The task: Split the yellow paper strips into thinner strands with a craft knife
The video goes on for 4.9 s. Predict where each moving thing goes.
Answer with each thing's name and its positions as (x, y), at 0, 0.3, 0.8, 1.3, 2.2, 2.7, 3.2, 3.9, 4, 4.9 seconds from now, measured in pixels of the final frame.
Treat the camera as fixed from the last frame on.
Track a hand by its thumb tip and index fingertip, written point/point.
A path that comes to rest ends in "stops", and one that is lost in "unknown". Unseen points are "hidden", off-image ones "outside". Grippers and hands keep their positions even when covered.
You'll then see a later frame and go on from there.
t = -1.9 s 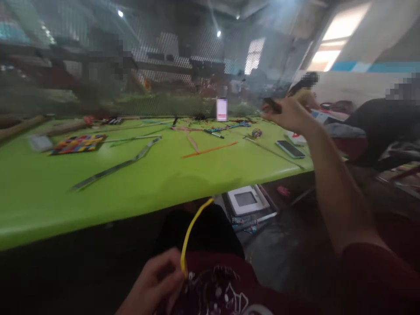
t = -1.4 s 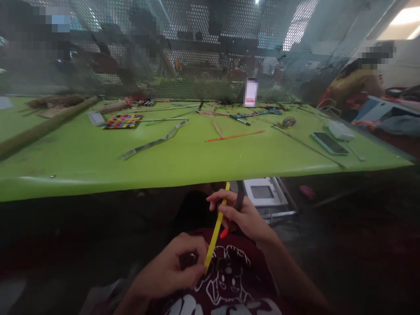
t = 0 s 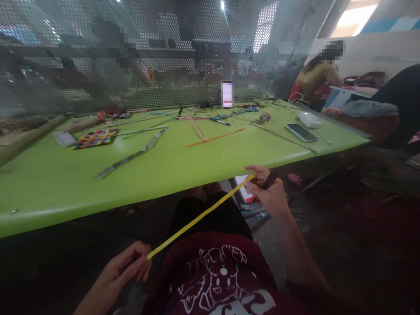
yellow paper strip: (202, 215) (201, 217) (191, 236) (163, 282) (184, 152) (167, 175) (173, 172) (182, 173) (185, 170) (182, 172)
craft knife with red-orange handle: (262, 188) (268, 193) (246, 224) (230, 232) (222, 220) (215, 224) (215, 217) (207, 223) (208, 221) (208, 219)
left hand: (145, 253)/(144, 268) (138, 244)/(139, 251) (138, 233)/(135, 236) (127, 217)/(119, 214) (181, 225)/(185, 222) (192, 199)/(194, 205) (189, 203)/(189, 209) (198, 215)/(199, 220) (199, 218)/(199, 221) (202, 215)/(202, 220)
right hand: (244, 182)/(244, 171) (251, 189)/(247, 183) (249, 233)/(244, 239) (226, 234)/(224, 237) (218, 198)/(220, 196) (197, 214)/(201, 217) (198, 220)/(206, 221) (201, 219)/(206, 224) (201, 219)/(204, 225) (203, 214)/(207, 223)

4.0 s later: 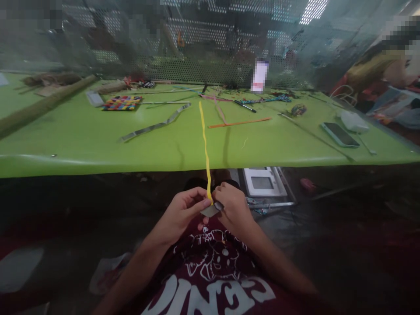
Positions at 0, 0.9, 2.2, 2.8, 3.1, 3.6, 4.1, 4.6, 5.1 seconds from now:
yellow paper strip: (206, 151) (202, 153) (192, 159) (182, 154) (182, 155) (184, 154) (182, 155) (185, 155) (195, 162)
craft knife with red-orange handle: (219, 207) (219, 205) (219, 205) (218, 204) (218, 204) (218, 205) (218, 205) (218, 204) (229, 208)
right hand: (213, 203)/(215, 209) (214, 199)/(217, 208) (214, 197)/(216, 208) (212, 196)/(216, 207) (213, 196)/(215, 207) (214, 196)/(215, 207) (212, 194)/(214, 207) (214, 197)/(216, 207) (217, 203)/(211, 203)

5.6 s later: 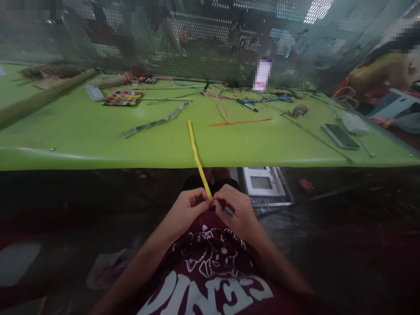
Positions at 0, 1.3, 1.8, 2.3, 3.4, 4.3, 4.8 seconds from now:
yellow paper strip: (198, 160) (236, 197) (216, 205) (220, 202) (187, 143) (190, 145) (184, 147)
craft knife with red-orange handle: (228, 208) (295, 87) (364, 68) (294, 139) (228, 202) (221, 202) (219, 202)
left hand: (217, 203)/(212, 206) (215, 269)/(206, 269) (191, 269)/(194, 263) (199, 263)/(202, 260) (209, 192)/(207, 202) (214, 196)/(213, 204) (216, 201)/(213, 209)
right hand: (219, 205)/(213, 205) (277, 78)/(281, 74) (336, 72)/(339, 75) (273, 135)/(277, 134) (219, 197)/(228, 204) (217, 194)/(221, 204) (215, 190)/(217, 203)

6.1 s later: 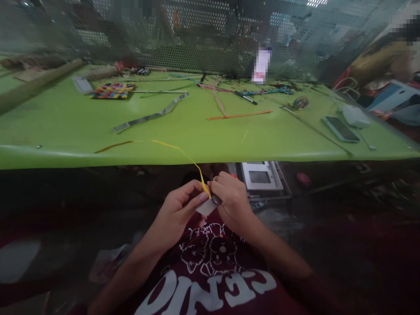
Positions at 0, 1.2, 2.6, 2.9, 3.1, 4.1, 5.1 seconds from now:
yellow paper strip: (165, 145) (158, 145) (157, 151) (161, 150) (159, 150) (163, 155) (183, 154)
craft knife with red-orange handle: (217, 199) (216, 199) (215, 200) (215, 201) (214, 201) (214, 200) (231, 197)
right hand: (211, 187)/(215, 201) (209, 188)/(213, 201) (210, 185)/(211, 200) (210, 184)/(210, 200) (209, 185)/(209, 199) (209, 185)/(209, 199) (215, 195)/(216, 198)

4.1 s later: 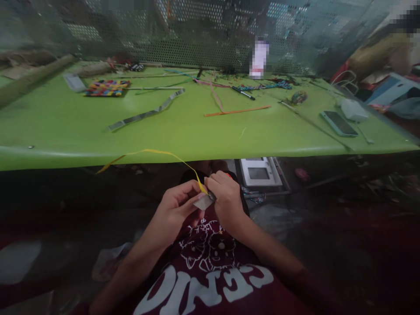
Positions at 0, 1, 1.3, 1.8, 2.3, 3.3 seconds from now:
yellow paper strip: (159, 152) (179, 152) (192, 151) (197, 139) (209, 144) (226, 169)
craft knife with red-orange handle: (212, 197) (230, 194) (228, 198) (227, 195) (228, 139) (290, 35)
left hand: (208, 196)/(204, 203) (206, 191)/(202, 201) (211, 196)/(204, 202) (214, 201)/(203, 209) (214, 213)/(206, 218) (211, 234)/(204, 236)
right hand: (207, 182)/(207, 196) (213, 192)/(215, 195) (210, 196)/(210, 199) (217, 188)/(216, 192) (223, 130)/(218, 135) (273, 23)/(276, 25)

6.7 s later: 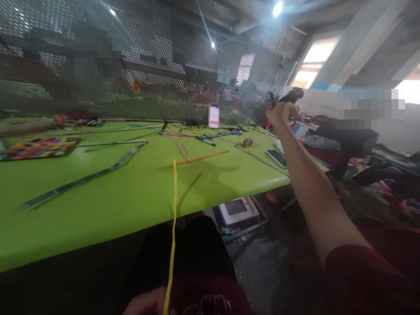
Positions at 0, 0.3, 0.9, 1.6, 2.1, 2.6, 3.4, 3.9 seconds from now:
yellow paper strip: hidden (156, 216) (153, 209) (166, 204) (158, 195) (149, 191) (141, 187) (143, 185)
craft knife with red-orange handle: (274, 109) (277, 145) (179, 261) (178, 269) (177, 271) (179, 270) stops
right hand: (270, 101)/(271, 117) (261, 137)/(262, 152) (169, 254)/(180, 264) (168, 249)/(178, 266) (166, 252)/(174, 270) (164, 252)/(171, 268) (165, 252)/(168, 267) (166, 253)/(172, 269)

